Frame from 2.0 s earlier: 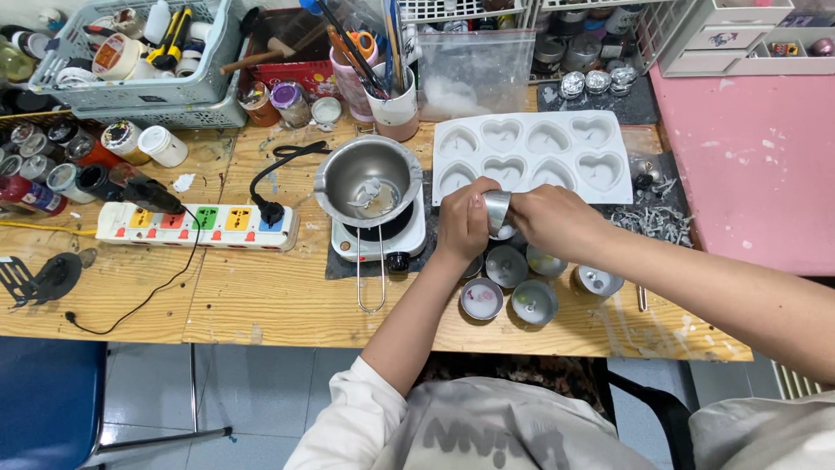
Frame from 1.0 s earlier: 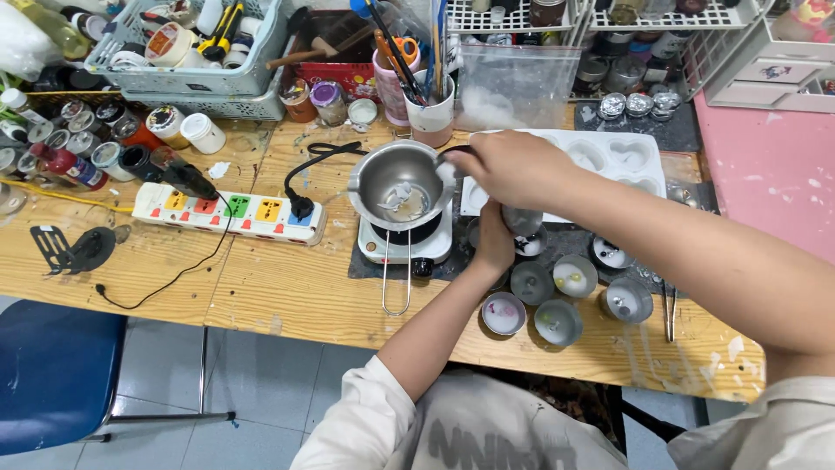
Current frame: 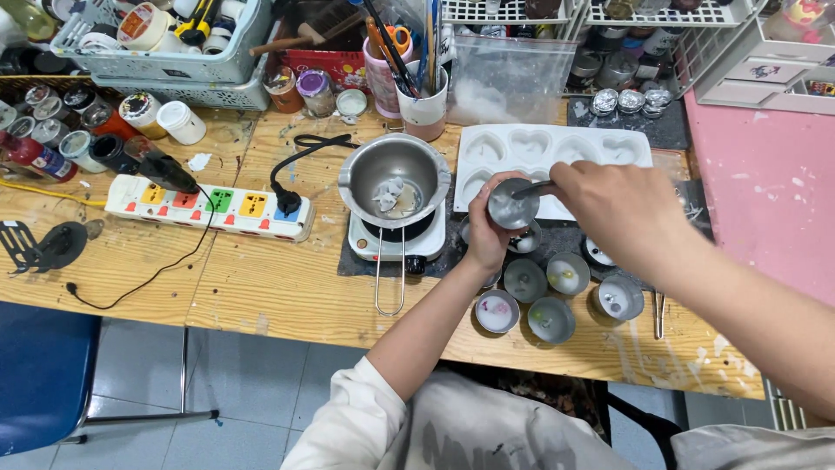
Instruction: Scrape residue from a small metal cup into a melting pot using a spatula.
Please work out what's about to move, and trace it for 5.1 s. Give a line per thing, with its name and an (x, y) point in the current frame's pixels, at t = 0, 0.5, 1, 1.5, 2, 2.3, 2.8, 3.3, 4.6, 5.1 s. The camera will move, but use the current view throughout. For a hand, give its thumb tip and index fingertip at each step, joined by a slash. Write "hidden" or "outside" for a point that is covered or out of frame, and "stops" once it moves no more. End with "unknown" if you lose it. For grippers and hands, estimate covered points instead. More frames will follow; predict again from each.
metal spoon used as a spatula: (538, 189) (520, 199) (514, 203) (501, 191) (516, 197) (520, 198) (536, 185) (513, 196) (529, 201) (540, 194)
left hand: (482, 186)/(519, 179) (471, 196)/(505, 179) (474, 199)/(502, 200) (468, 186)/(495, 176) (483, 192)/(510, 196) (489, 186)/(521, 186) (494, 180)/(530, 191) (483, 191)/(513, 194) (505, 183)/(535, 197) (502, 180)/(533, 201)
right hand: (554, 198)/(571, 191) (543, 210)/(550, 197) (539, 207)/(542, 204) (530, 199)/(535, 195) (547, 199)/(550, 196) (547, 197)/(559, 196) (574, 199)/(578, 198) (551, 205)/(552, 198) (552, 201)/(562, 200) (568, 204)/(578, 207)

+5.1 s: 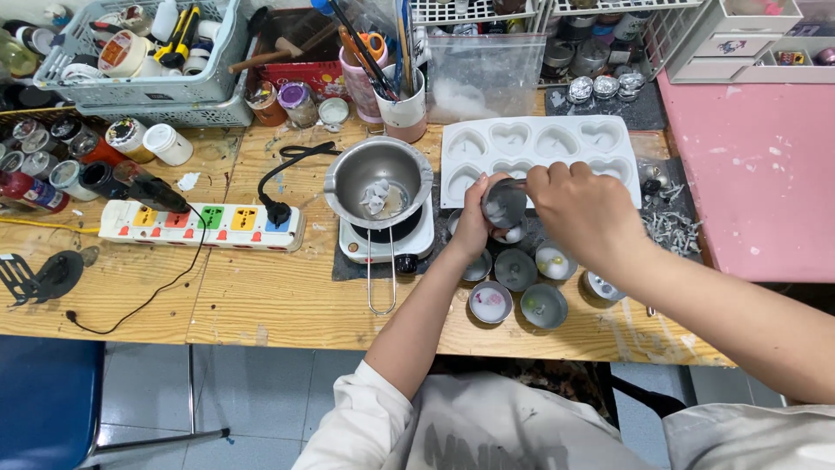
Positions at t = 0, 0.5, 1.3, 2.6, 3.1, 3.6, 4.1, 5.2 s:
small metal cup: (504, 204) (502, 210) (509, 206) (504, 210) (500, 190) (492, 192) (497, 209) (503, 214)
metal spoon used as a spatula: (517, 185) (507, 207) (517, 206) (401, 155) (514, 165) (499, 189) (501, 198) (510, 215)
left hand: (482, 175)/(513, 193) (485, 177)/(514, 202) (491, 183)/(515, 193) (476, 181)/(501, 202) (471, 182)/(506, 171) (468, 182)/(497, 175) (477, 185)/(506, 195) (487, 189)/(510, 203)
right hand: (545, 192)/(554, 195) (516, 211)/(546, 209) (516, 205)/(528, 220) (399, 183)/(388, 127) (528, 167)/(545, 163) (533, 196)/(534, 193) (532, 205)/(533, 204) (525, 221)/(533, 218)

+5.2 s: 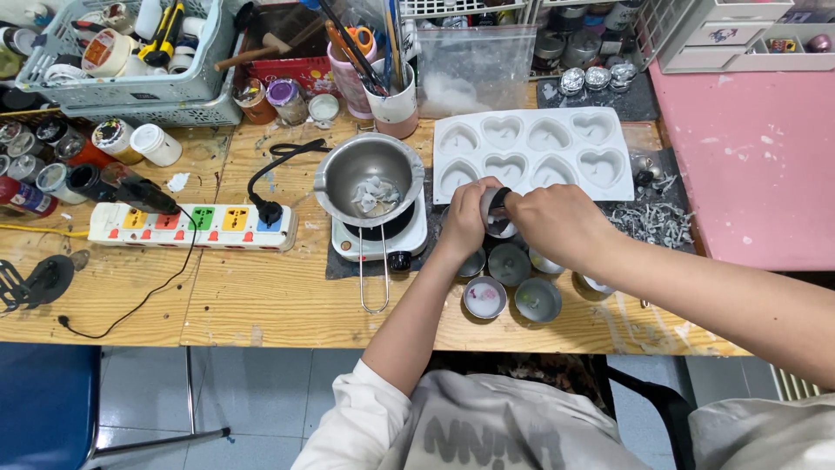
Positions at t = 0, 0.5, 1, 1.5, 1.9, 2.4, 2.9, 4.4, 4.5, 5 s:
small metal cup: (494, 208) (502, 205) (497, 211) (476, 192) (494, 194) (483, 190) (484, 191) (493, 213) (494, 211) (511, 209)
metal spoon used as a spatula: (501, 209) (511, 219) (522, 229) (511, 198) (394, 138) (423, 131) (506, 180) (494, 212) (495, 213) (522, 203)
left hand: (477, 183)/(502, 197) (486, 181)/(504, 188) (483, 202)/(501, 188) (445, 184)/(474, 172) (463, 171)/(492, 192) (454, 169)/(490, 182) (455, 183)/(486, 163) (488, 184)/(505, 200) (487, 185)/(505, 199) (495, 185)/(514, 200)
right hand: (516, 215)/(524, 211) (507, 207)/(518, 235) (512, 223)/(520, 240) (499, 193)/(512, 219) (372, 153)/(385, 138) (412, 139)/(440, 138) (515, 190)/(549, 195) (526, 215)/(531, 214) (526, 218)/(531, 216) (519, 212)/(536, 225)

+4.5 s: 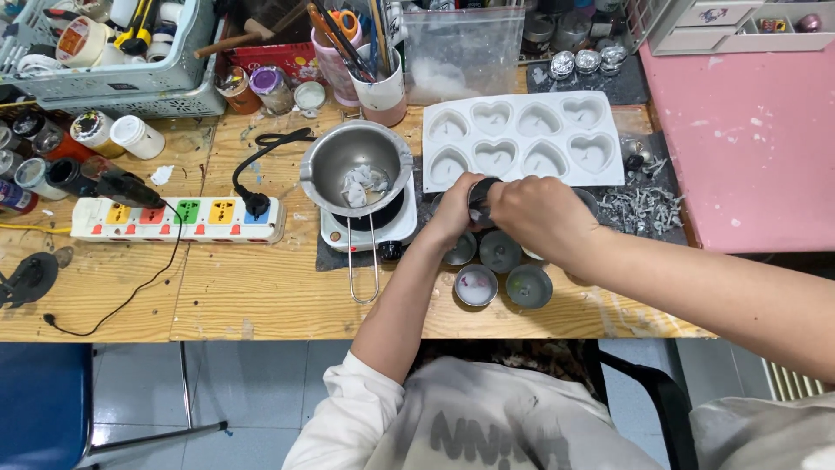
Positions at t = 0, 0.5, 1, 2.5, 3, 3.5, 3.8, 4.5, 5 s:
small metal cup: (483, 200) (499, 198) (494, 198) (476, 183) (483, 187) (489, 195) (491, 193) (473, 182) (476, 195)
metal spoon used as a spatula: (483, 202) (509, 191) (508, 208) (467, 139) (486, 182) (492, 193) (502, 187) (478, 155) (378, 143)
left hand: (475, 174)/(494, 188) (482, 174)/(502, 189) (476, 171)/(501, 180) (443, 163)/(486, 159) (467, 161)/(480, 203) (465, 163)/(495, 177) (468, 164)/(493, 193) (444, 167)/(476, 177) (456, 172)/(477, 191)
right hand: (514, 206)/(519, 204) (506, 201)/(524, 213) (500, 201)/(514, 230) (474, 143)/(510, 135) (523, 176)/(521, 166) (523, 194)/(521, 188) (508, 196)/(517, 197) (471, 149)/(500, 186) (361, 163)/(416, 150)

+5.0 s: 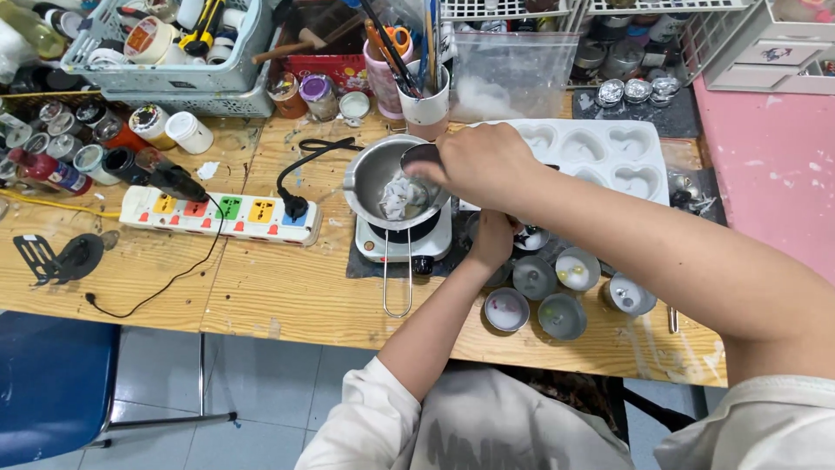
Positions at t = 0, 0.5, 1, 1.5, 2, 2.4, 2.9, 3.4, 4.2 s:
small metal cup: (514, 217) (522, 206) (528, 207) (520, 203) (513, 209) (515, 212) (525, 223) (532, 222) (514, 202)
metal spoon used as a spatula: (429, 158) (504, 133) (543, 199) (522, 196) (517, 199) (515, 211) (530, 226) (532, 218) (536, 205)
left hand: (496, 192)/(515, 213) (489, 181)/(532, 188) (500, 198)/(526, 178) (492, 196)/(516, 178) (486, 191)/(518, 186) (495, 179)/(528, 196) (513, 185)/(535, 211) (516, 181)/(535, 217) (478, 185)/(516, 182)
right hand: (411, 176)/(464, 168) (488, 153)/(532, 135) (568, 206)/(583, 209) (549, 211)/(553, 213) (542, 213)/(549, 213) (541, 226)/(548, 220) (552, 228)/(567, 230) (564, 240)/(563, 231) (536, 198)/(540, 236)

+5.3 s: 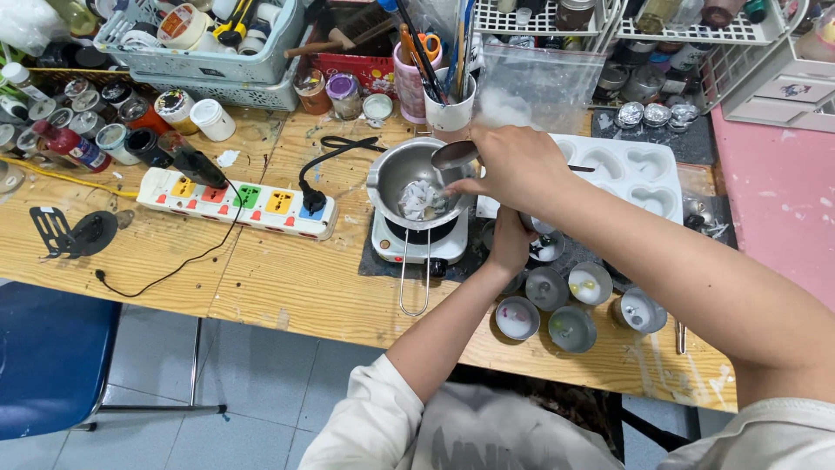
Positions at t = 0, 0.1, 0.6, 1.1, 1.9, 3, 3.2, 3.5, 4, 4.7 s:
small metal cup: (538, 222) (539, 222) (536, 222) (534, 220) (550, 218) (560, 232) (548, 217) (542, 213) (549, 229) (537, 216)
metal spoon used as a spatula: (465, 154) (468, 151) (479, 155) (479, 155) (566, 209) (572, 236) (572, 225) (530, 170) (462, 157) (529, 180)
left hand: (522, 203)/(533, 201) (512, 195)/(531, 199) (503, 191)/(531, 208) (508, 194)/(529, 205) (530, 189)/(549, 242) (542, 205)/(565, 219) (517, 198)/(548, 203) (511, 193)/(541, 220) (525, 201)/(537, 229) (511, 192)/(548, 216)
right hand: (449, 195)/(461, 144) (448, 195)/(481, 147) (460, 189)/(500, 160) (462, 184)/(484, 152) (609, 222)/(592, 207) (564, 238)/(565, 255) (566, 221)/(569, 252) (528, 175)/(538, 177) (442, 196)/(485, 157) (555, 189)/(563, 168)

